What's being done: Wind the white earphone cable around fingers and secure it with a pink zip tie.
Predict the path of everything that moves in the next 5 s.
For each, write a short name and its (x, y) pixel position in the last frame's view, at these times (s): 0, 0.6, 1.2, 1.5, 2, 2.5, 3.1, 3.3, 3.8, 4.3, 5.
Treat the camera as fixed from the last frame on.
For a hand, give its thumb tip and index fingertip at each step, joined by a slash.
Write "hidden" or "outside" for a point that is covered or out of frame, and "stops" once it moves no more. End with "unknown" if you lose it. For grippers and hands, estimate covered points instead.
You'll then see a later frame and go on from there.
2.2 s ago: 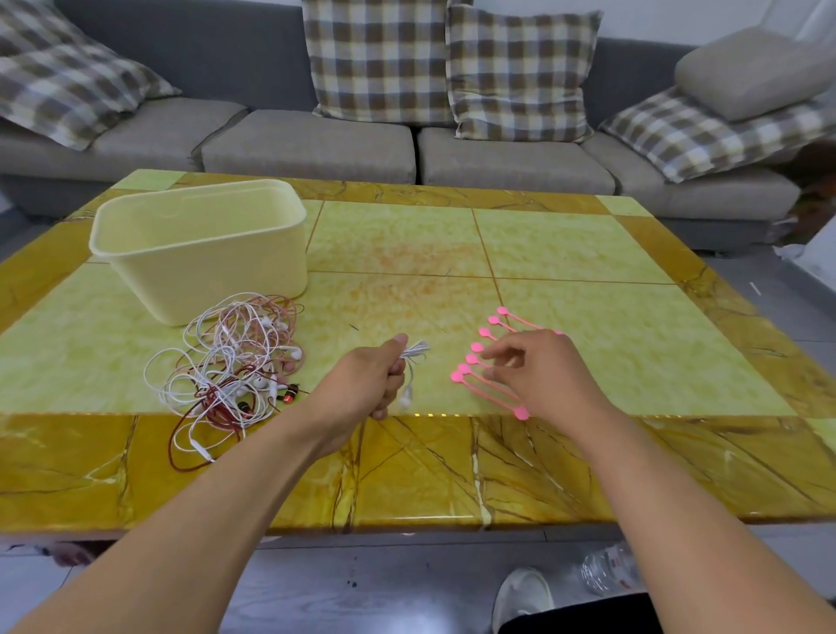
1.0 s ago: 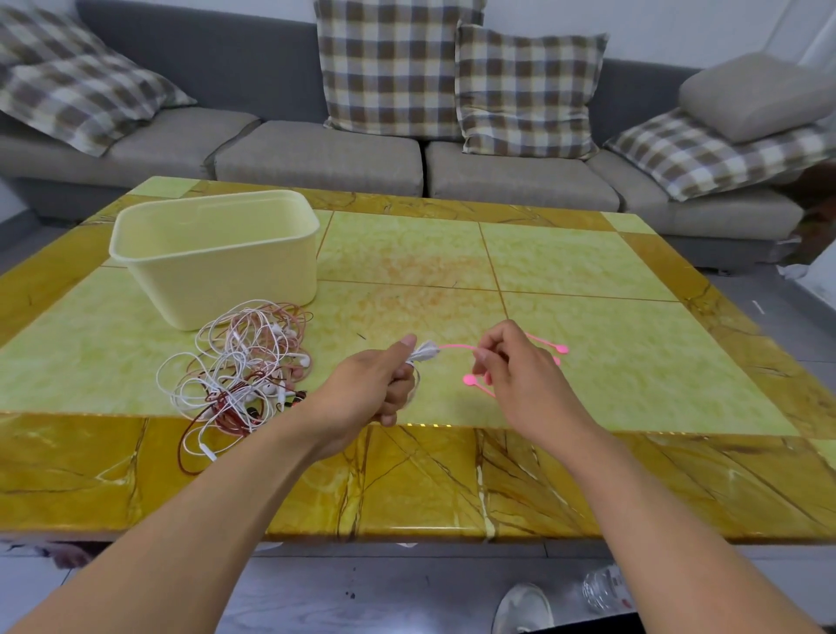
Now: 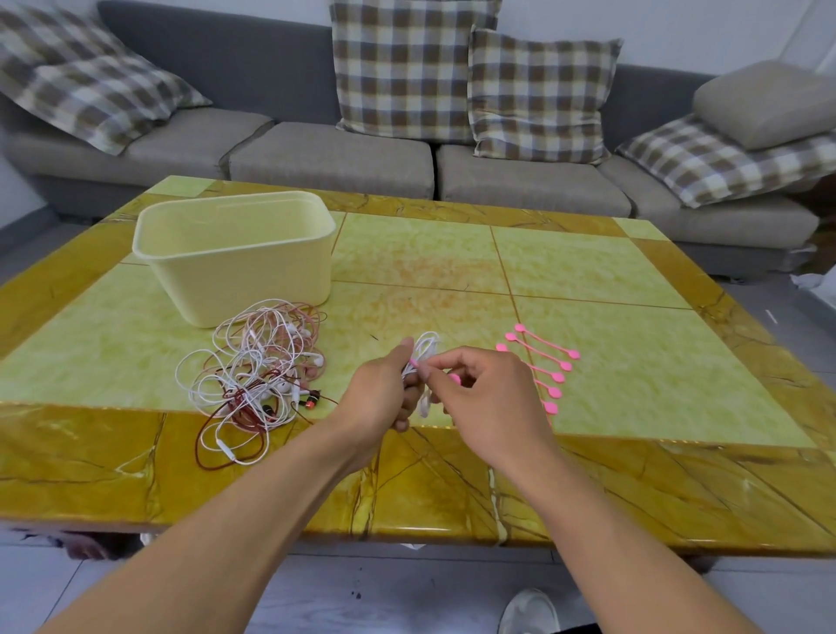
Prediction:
coiled white earphones: (421, 356) (428, 372) (432, 386) (435, 396) (444, 404) (445, 400) (447, 403) (441, 404) (437, 392) (443, 394) (439, 404)
pink cable tie: (432, 370) (423, 395) (426, 404) (429, 419) (428, 415) (432, 388) (436, 378) (434, 380) (437, 372) (441, 375) (433, 380)
left hand: (411, 341)/(408, 383) (431, 352)/(429, 396) (436, 365)/(412, 404) (439, 378)/(412, 419) (445, 381)/(422, 430) (447, 387)/(417, 425) (443, 382)/(429, 421) (439, 379)/(432, 424) (424, 362)/(438, 395) (433, 364)/(434, 410) (435, 373)/(426, 425)
right hand: (424, 365)/(417, 370) (417, 411)/(442, 353) (435, 393)/(429, 373) (439, 399)/(433, 390) (425, 429)/(438, 387) (451, 403)/(436, 394) (436, 379)/(439, 362) (435, 377)/(431, 366) (438, 379)/(434, 363) (444, 378)/(437, 362) (432, 379)/(428, 369)

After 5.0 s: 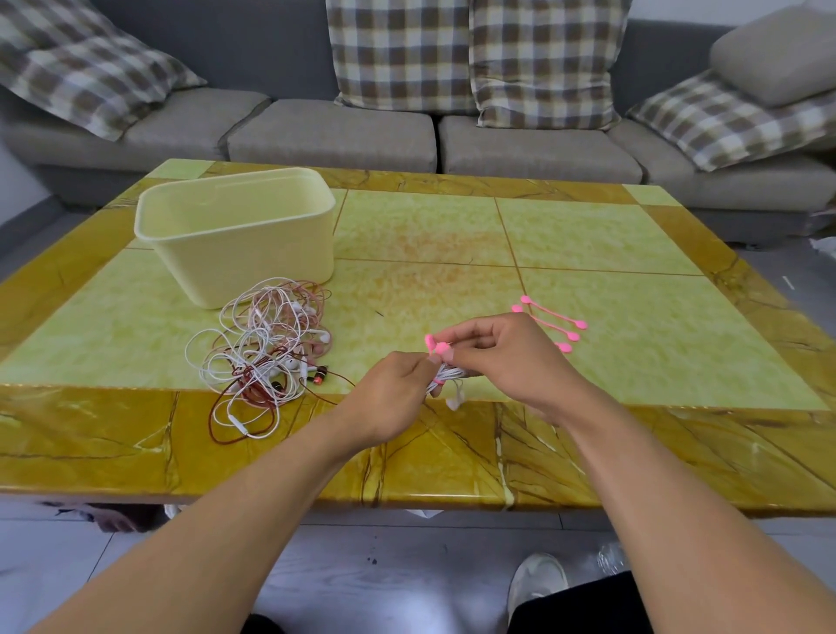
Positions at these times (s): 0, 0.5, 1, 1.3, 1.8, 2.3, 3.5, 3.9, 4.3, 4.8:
coiled white earphones: (444, 375) (427, 359) (410, 342) (425, 328) (450, 337) (440, 434) (459, 383) (455, 376) (456, 389) (453, 390)
pink cable tie: (438, 350) (424, 343) (393, 329) (424, 327) (442, 336) (436, 414) (439, 357) (435, 356) (439, 365) (437, 367)
left hand: (440, 344)/(432, 395) (425, 346)/(434, 361) (412, 330)/(431, 343) (426, 322)/(442, 326) (437, 322)/(464, 332) (453, 414)/(449, 438) (452, 367)/(464, 367) (455, 373)/(438, 365) (451, 385)/(442, 379) (448, 392)/(420, 374)
right hand: (437, 350)/(433, 341) (437, 334)/(432, 330) (424, 345)/(413, 340) (441, 322)/(446, 319) (462, 354)/(451, 346) (444, 415)/(424, 375) (448, 350)/(436, 357) (444, 340)/(445, 343) (448, 360)/(446, 355) (439, 361)/(430, 358)

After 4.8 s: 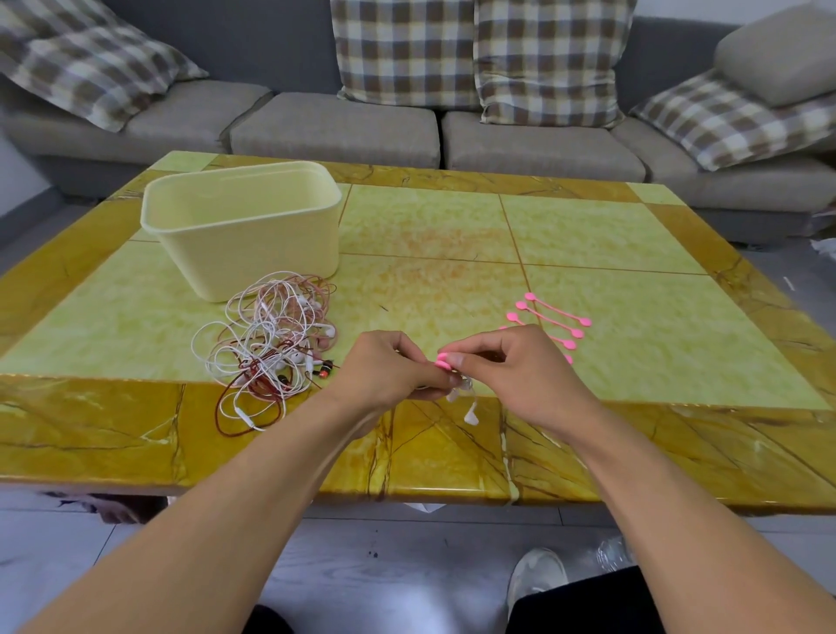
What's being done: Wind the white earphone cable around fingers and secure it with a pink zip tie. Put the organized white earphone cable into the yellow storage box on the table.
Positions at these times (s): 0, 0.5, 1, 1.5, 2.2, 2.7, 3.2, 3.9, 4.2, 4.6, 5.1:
coiled white earphones: (460, 384) (443, 351) (450, 340) (449, 332) (440, 336) (426, 349) (357, 290) (287, 202) (310, 263) hidden hidden
pink cable tie: (444, 362) (455, 350) (454, 332) (450, 323) (432, 328) (410, 339) (350, 282) (278, 197) (301, 259) hidden hidden
yellow storage box: (244, 230) (244, 230) (244, 230) (244, 230) (244, 230) (244, 230) (244, 230) (313, 217) (333, 219) (335, 218) (332, 225)
left hand: (455, 387)/(427, 369) (461, 374)/(438, 344) (446, 335)/(445, 320) (434, 334)/(431, 320) (441, 341)/(444, 327) (418, 363)/(416, 340) (284, 255)/(260, 223) (223, 265)/(225, 226) (237, 266)/(254, 250) (235, 231)/(235, 216) (252, 271)/(254, 261)
right hand: (446, 356)/(438, 353) (456, 343)/(454, 340) (456, 333)/(465, 329) (462, 335)/(457, 339) (446, 330)/(447, 330) (427, 342)/(431, 342) (363, 283)/(368, 282) (293, 199)/(299, 194) (318, 260)/(314, 257) (343, 225)/(334, 237) (302, 348)/(304, 336)

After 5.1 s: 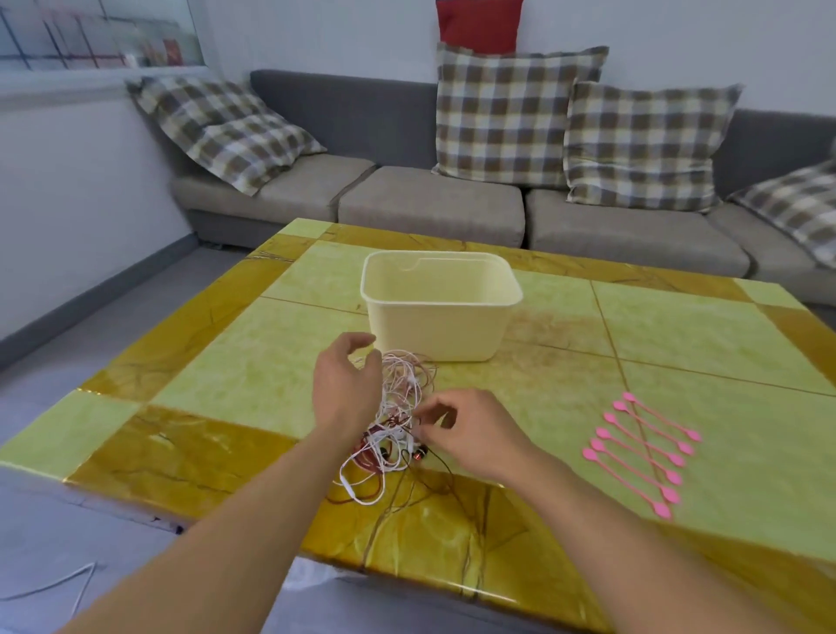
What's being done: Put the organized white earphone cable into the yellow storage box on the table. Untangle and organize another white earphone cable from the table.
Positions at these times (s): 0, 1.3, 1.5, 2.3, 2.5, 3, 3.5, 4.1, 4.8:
tangled pile of earphones: (393, 418) (399, 424) (403, 433) (398, 411) (397, 411) (397, 412) (393, 408) (399, 418) (390, 412)
loose white earphones: hidden (440, 396) (442, 387) (451, 345) (489, 367) (442, 434) (512, 401) (478, 423) (492, 412)
left hand: (373, 349)/(375, 339) (397, 403)/(369, 369) (400, 402)/(385, 372) (405, 409)/(406, 412) (389, 409)/(387, 402) (384, 401)/(387, 411) (353, 399)/(352, 405) (349, 393)/(355, 367) (409, 433)/(424, 420)
right hand: (410, 430)/(411, 417) (451, 380)/(453, 380) (410, 424)/(415, 406) (481, 351)/(470, 356) (543, 349)/(531, 348) (438, 443)/(445, 446) (549, 364)/(546, 364) (463, 400)/(465, 391) (534, 364)/(516, 347)

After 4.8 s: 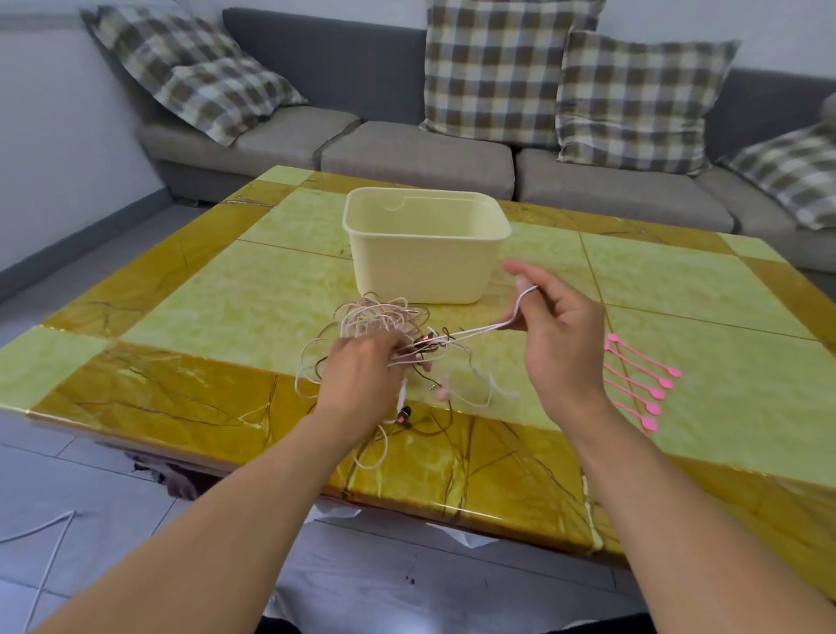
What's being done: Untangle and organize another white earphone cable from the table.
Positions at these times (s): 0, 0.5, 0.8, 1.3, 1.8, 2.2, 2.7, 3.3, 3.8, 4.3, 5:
loose white earphones: (479, 335) (468, 386) (451, 377) (468, 305) (448, 378) (425, 364) (437, 366) (419, 360) (442, 343) (434, 348) (426, 347)
left hand: (395, 362)/(410, 351) (402, 336)/(379, 299) (398, 350)/(373, 280) (345, 328)/(291, 278) (358, 327)/(334, 279) (357, 326)/(367, 287) (362, 326)/(377, 342) (365, 319)/(384, 340) (340, 318)/(361, 334) (347, 311)/(351, 344) (338, 314)/(349, 323)
right hand: (524, 281)/(505, 262) (520, 399)/(481, 373) (442, 351)/(451, 343) (515, 285)/(509, 294) (471, 348)/(472, 359) (396, 388)/(411, 375) (499, 282)/(476, 295) (420, 352)/(428, 344) (463, 331)/(466, 324) (482, 338)/(469, 349) (461, 300)/(448, 314)

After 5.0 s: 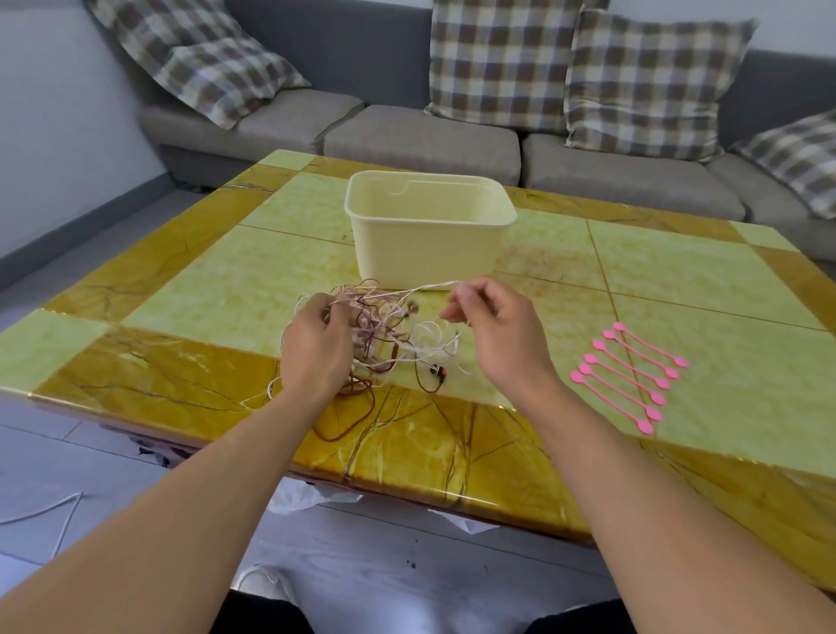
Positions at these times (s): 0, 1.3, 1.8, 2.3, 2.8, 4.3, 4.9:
tangled pile of earphones: (367, 335) (370, 335) (367, 336) (353, 342) (355, 330) (337, 334) (335, 333)
loose white earphones: (428, 333) (462, 356) (458, 381) (460, 386) (454, 386) (477, 370) (467, 377)
left hand: (339, 299)/(351, 309) (382, 318)/(356, 293) (338, 327)/(346, 307) (406, 344)/(419, 325) (426, 343)/(434, 355) (387, 336)/(357, 289) (373, 318)/(320, 271)
right hand: (464, 285)/(451, 300) (527, 257)/(515, 270) (444, 334)/(465, 338) (445, 345)/(452, 350) (442, 355)/(444, 351) (502, 303)/(496, 347) (469, 365)/(476, 366)

